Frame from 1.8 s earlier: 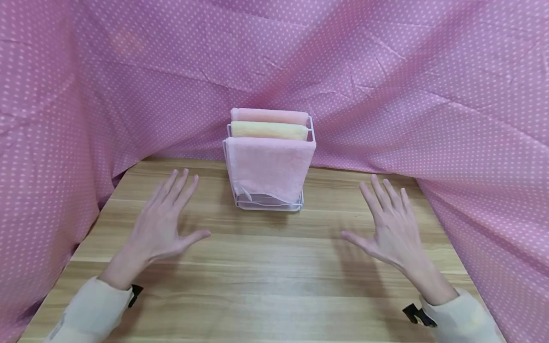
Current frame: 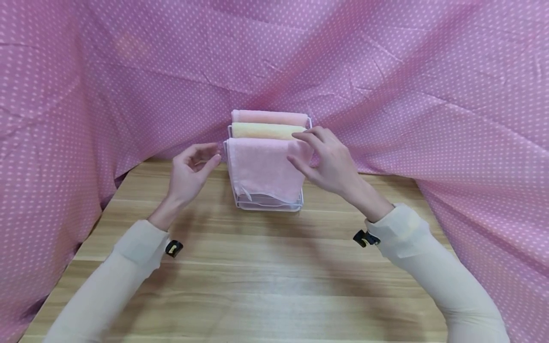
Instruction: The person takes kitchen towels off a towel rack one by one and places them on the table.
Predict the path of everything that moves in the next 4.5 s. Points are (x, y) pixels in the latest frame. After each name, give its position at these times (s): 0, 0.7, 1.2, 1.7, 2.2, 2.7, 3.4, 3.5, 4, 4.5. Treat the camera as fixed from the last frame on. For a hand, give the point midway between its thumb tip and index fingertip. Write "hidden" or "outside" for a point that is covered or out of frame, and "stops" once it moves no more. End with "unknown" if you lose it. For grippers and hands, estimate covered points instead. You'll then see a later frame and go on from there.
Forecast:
light pink towel with tag: (268, 170) (268, 170) (269, 170) (270, 168) (271, 163) (273, 154) (275, 144) (276, 142) (280, 131) (283, 119)
left hand: (214, 152) (221, 147) stops
right hand: (287, 147) (275, 147) (270, 146) (272, 145) (274, 138) (278, 127) (283, 115) (284, 113) (289, 98) (296, 85)

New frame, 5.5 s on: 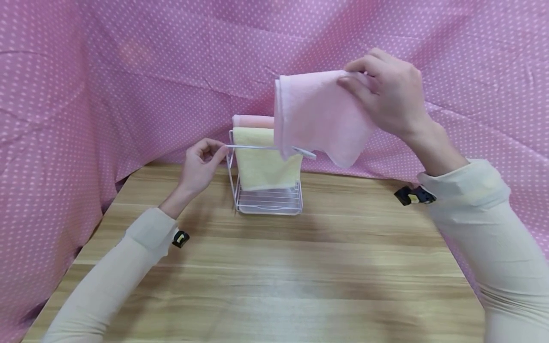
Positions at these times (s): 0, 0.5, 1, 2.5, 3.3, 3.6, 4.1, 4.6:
light pink towel with tag: (324, 114) (354, 122) (382, 134) (352, 201) (343, 222) (341, 218) (339, 209) (336, 206)
right hand: (341, 77) (377, 88) (404, 102) (359, 181) (349, 203) (347, 199) (342, 187) (336, 180)

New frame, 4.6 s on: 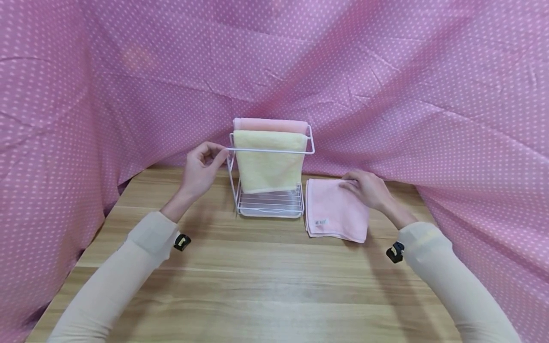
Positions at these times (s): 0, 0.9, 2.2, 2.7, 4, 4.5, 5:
light pink towel with tag: (337, 209) (332, 201) stops
right hand: (337, 182) (328, 177) (329, 170) (328, 153) (284, 129) (272, 133) (267, 137)

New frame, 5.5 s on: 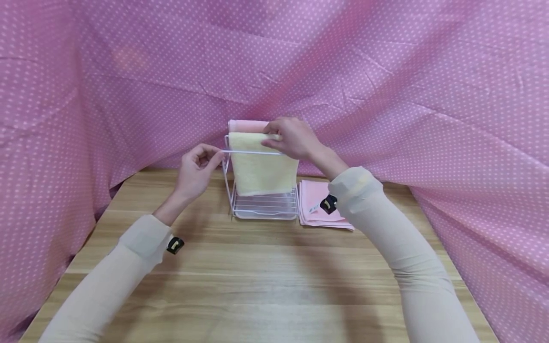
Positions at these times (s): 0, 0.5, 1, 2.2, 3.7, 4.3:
pale yellow towel: (265, 163) (265, 162) (267, 158) (273, 139) (276, 113) (279, 103)
right hand: (259, 138) (259, 138) (262, 133) (274, 111) (279, 77) (283, 64)

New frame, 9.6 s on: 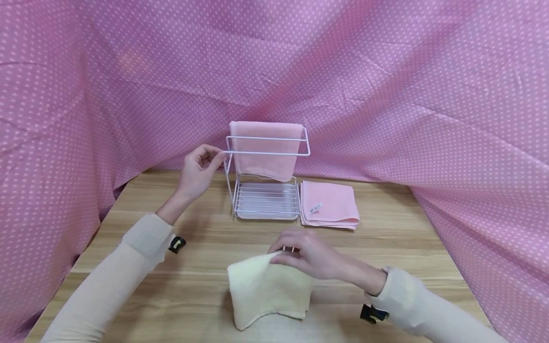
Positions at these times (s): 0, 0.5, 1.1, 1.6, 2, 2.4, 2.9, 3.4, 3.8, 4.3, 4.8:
pale yellow towel: (269, 288) (267, 278) (263, 273) (267, 268) (266, 272) (261, 276) stops
right hand: (267, 258) (263, 242) (256, 232) (262, 231) (260, 237) (258, 240) (257, 240) (261, 235) (263, 224) (260, 214) (260, 185)

